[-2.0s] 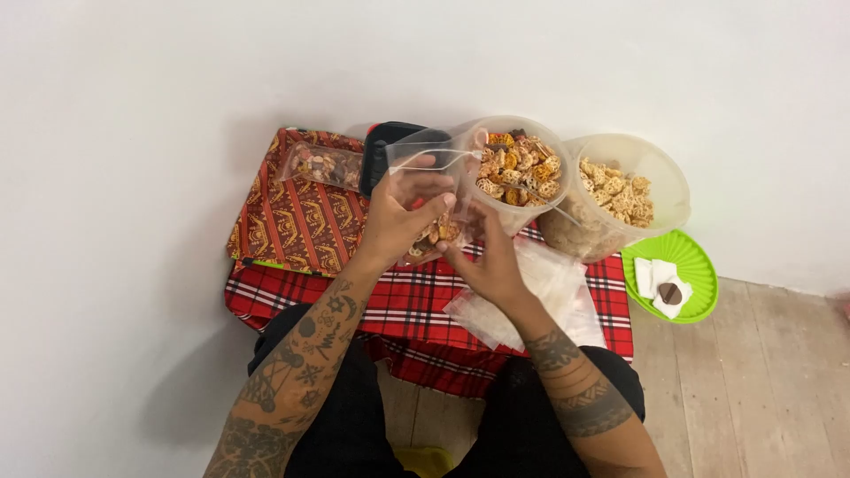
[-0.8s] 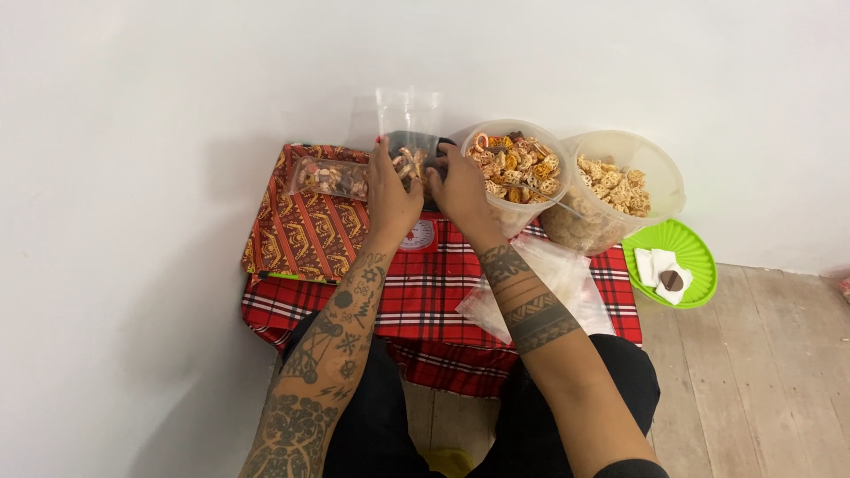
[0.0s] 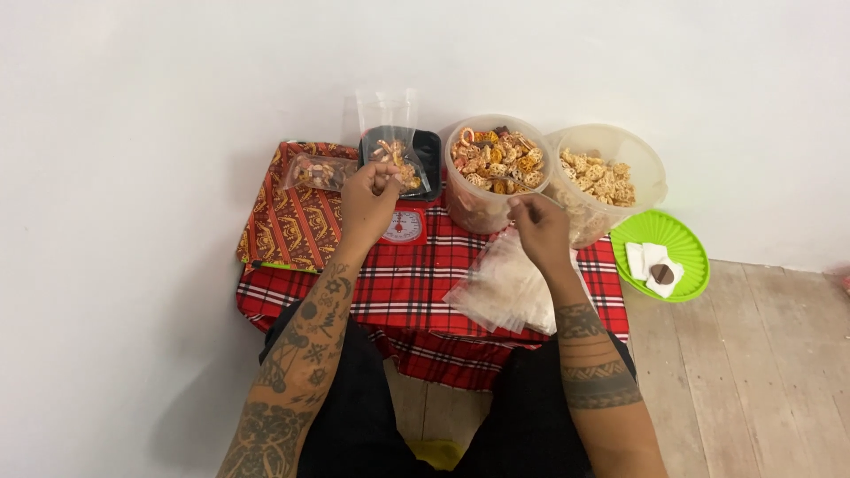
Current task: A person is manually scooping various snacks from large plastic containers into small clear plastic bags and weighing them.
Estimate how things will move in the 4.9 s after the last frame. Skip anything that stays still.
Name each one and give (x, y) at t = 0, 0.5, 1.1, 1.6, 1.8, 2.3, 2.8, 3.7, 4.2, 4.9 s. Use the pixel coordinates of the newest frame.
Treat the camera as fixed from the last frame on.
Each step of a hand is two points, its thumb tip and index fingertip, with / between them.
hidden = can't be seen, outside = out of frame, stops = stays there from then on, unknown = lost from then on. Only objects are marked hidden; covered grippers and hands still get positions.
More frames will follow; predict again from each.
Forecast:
clear zip bag of mixed snacks: (390, 143) (390, 143) (390, 143) (390, 143) (390, 143) (390, 143) (390, 143) (399, 145) (397, 129) (444, 195)
left hand: (393, 178)/(398, 171) (406, 192)/(413, 186) (408, 194)/(411, 188) (408, 193)/(411, 188) (408, 193)/(412, 188) (408, 190)/(412, 185) (407, 189)/(412, 183) (401, 153)/(371, 145) (392, 142)/(371, 143) (468, 217)/(446, 185)
right hand: (513, 201)/(509, 204) (496, 210)/(492, 215) (491, 210)/(488, 213) (489, 212)/(488, 213) (490, 212)/(488, 213) (484, 213)/(482, 213) (482, 216)/(480, 216) (414, 161)/(428, 148) (421, 149)/(417, 146) (478, 215)/(472, 204)

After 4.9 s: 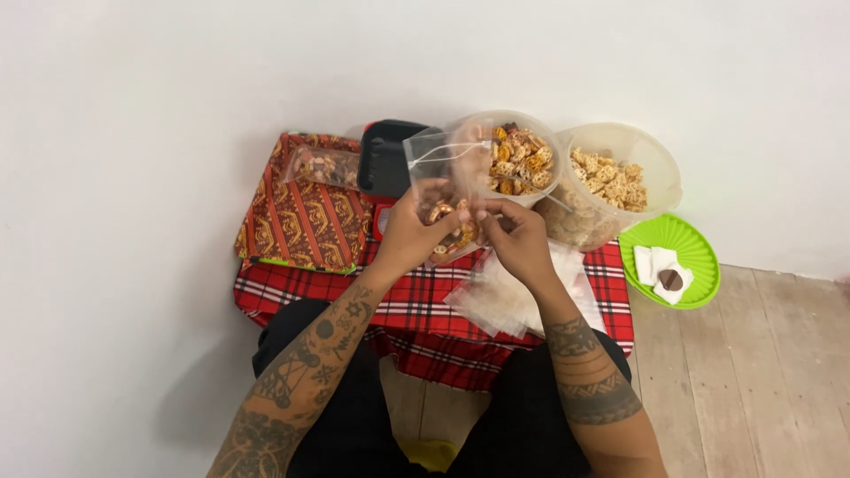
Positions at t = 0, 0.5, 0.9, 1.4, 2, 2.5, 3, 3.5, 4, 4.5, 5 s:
clear zip bag of mixed snacks: (446, 195) (455, 194) (466, 185) (503, 170) (423, 191) (369, 181) (394, 194) (412, 195) (447, 225) stops
metal spoon: (551, 199) (551, 199) (551, 199) (551, 199) (551, 199) (551, 199) (531, 174) (535, 170) (550, 166) (508, 180) (485, 200)
left hand: (470, 219)/(449, 184) (468, 218)/(458, 183) (471, 207)/(459, 171) (466, 206)/(449, 163) (457, 195)/(387, 148) (353, 155)/(353, 144) (401, 165)/(384, 142) (424, 178)/(408, 145) (474, 230)/(449, 185) (471, 241)/(453, 191) (466, 241)/(452, 190)
right hand: (481, 216)/(475, 205) (483, 212)/(478, 209) (500, 203)/(493, 199) (523, 195)/(513, 190) (441, 241)/(440, 226) (561, 207)/(580, 189) (541, 171)/(546, 171) (550, 158)/(548, 175) (584, 158)/(576, 157) (546, 169)/(531, 176) (498, 204)/(497, 198)

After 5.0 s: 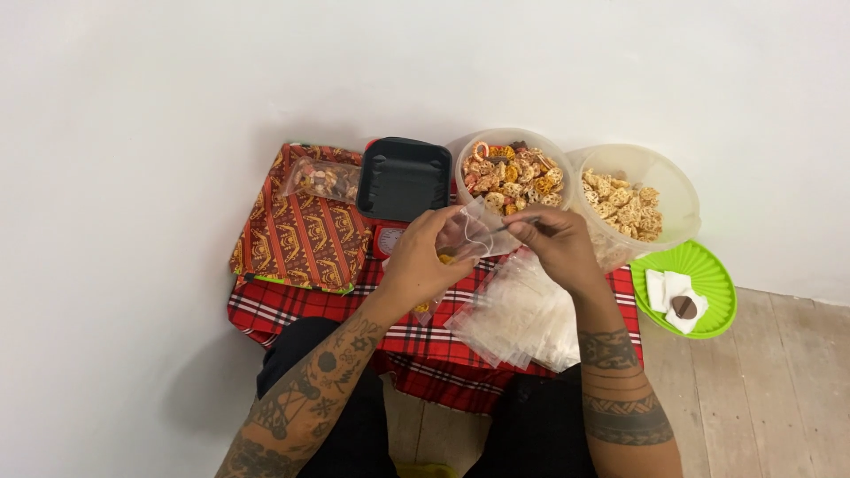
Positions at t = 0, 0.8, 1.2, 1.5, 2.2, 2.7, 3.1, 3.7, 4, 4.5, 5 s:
clear zip bag of mixed snacks: (453, 250) (452, 250) (453, 250) (454, 250) (452, 250) (423, 225) (399, 211) (409, 215) (420, 220) (443, 242) (434, 236)
metal spoon: (497, 231) (494, 233) (501, 227) (514, 216) (508, 220) (557, 202) (534, 206) (546, 202) (556, 197) (556, 191) (522, 200)
left hand: (473, 265)/(460, 210) (472, 262)/(458, 209) (469, 259)/(455, 206) (471, 261)/(457, 207) (471, 261)/(456, 205) (428, 216)/(406, 169) (389, 177)/(397, 160) (397, 181)/(415, 176) (428, 191)/(427, 179) (471, 251)/(448, 204) (463, 241)/(436, 198)
right hand: (508, 227)/(507, 221) (504, 232)/(506, 226) (515, 226)/(514, 218) (553, 205)/(547, 202) (542, 201)/(538, 199) (579, 188)/(573, 189) (546, 200)/(543, 203) (572, 191)/(565, 195) (588, 186)/(584, 185) (583, 180)/(582, 175) (520, 190)/(518, 184)

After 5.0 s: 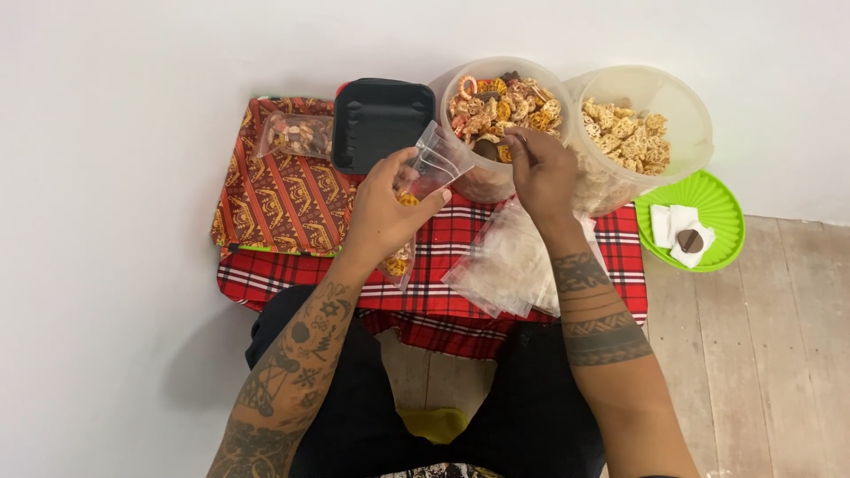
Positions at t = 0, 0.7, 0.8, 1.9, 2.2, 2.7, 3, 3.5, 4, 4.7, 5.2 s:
clear zip bag of mixed snacks: (417, 195) (421, 196) (422, 196) (432, 207) (431, 205) (436, 208) (441, 206) (465, 203) (455, 184) (447, 169) (400, 137)
metal spoon: (506, 149) (518, 147) (519, 147) (536, 144) (477, 171) (473, 174) (480, 173) (499, 170) (518, 151) (570, 125) (508, 151)
left hand: (447, 198)/(417, 154) (449, 202)/(418, 156) (449, 202)/(418, 156) (448, 220)/(423, 173) (447, 211)/(427, 161) (451, 215)/(431, 167) (466, 233)/(438, 162) (452, 249)/(446, 209) (444, 225)/(432, 185) (441, 214)/(427, 177) (433, 162)/(402, 140)
right hand: (506, 139)/(504, 132) (529, 138)/(521, 136) (532, 137)/(525, 133) (580, 121)/(574, 119) (502, 157)/(497, 155) (500, 160)/(491, 162) (500, 153)/(493, 153) (536, 147)/(528, 147) (563, 141)/(547, 140) (632, 119)/(625, 112) (515, 150)/(515, 144)

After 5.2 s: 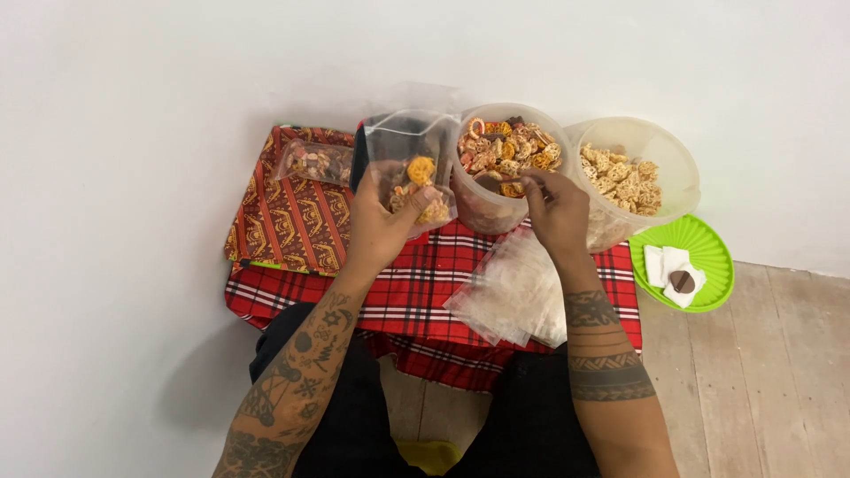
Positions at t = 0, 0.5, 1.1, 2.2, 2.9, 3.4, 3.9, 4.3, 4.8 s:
clear zip bag of mixed snacks: (413, 165) (337, 128) (378, 143) (450, 223) (455, 225) (456, 223) (457, 218) stops
metal spoon: (514, 181) (570, 162) (514, 173) (557, 167) (509, 185) (497, 197) (507, 189) (504, 188) (519, 180)
left hand: (444, 189)/(415, 167) (362, 158)/(331, 138) (408, 169)/(371, 149) (447, 251)/(432, 224) (445, 258)/(434, 229) (446, 255)/(435, 221) (444, 249)/(432, 214) stops
right hand: (520, 180)/(521, 175) (594, 154)/(588, 150) (512, 166)/(507, 166) (599, 160)/(593, 159) (551, 162)/(544, 160) (519, 192)/(515, 188) (539, 177)/(531, 175) (536, 178)/(527, 178) (560, 173)/(549, 172)

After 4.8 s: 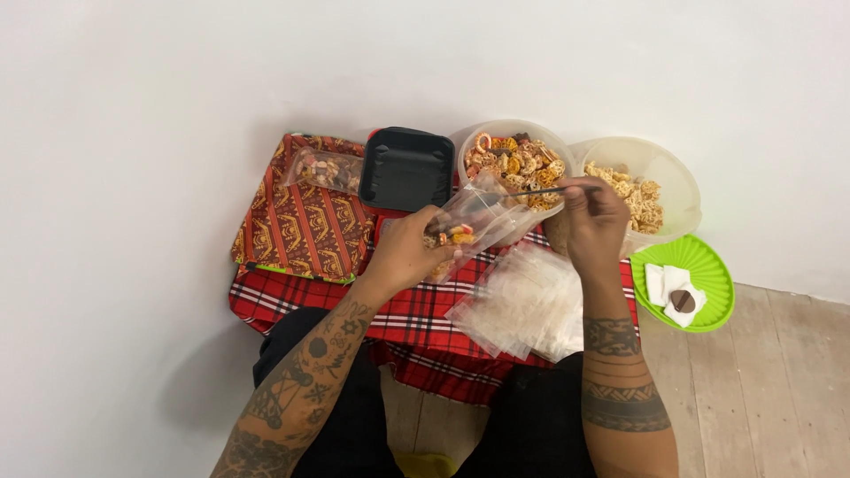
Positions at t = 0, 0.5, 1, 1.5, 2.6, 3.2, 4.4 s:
metal spoon: (531, 193) (530, 198) (516, 204) (514, 204) (517, 204) (505, 206) (489, 231)
left hand: (455, 255)/(445, 222) (462, 249)/(446, 219) (453, 249)/(442, 220) (454, 244)/(440, 216) (453, 246)/(444, 216) (461, 245)/(455, 218) (469, 255)/(444, 178)
right hand: (572, 188)/(562, 186) (569, 193)/(559, 192) (550, 195)/(542, 194) (543, 196)/(536, 195) (545, 195)/(536, 196) (543, 194)/(535, 194) (505, 229)/(501, 226)

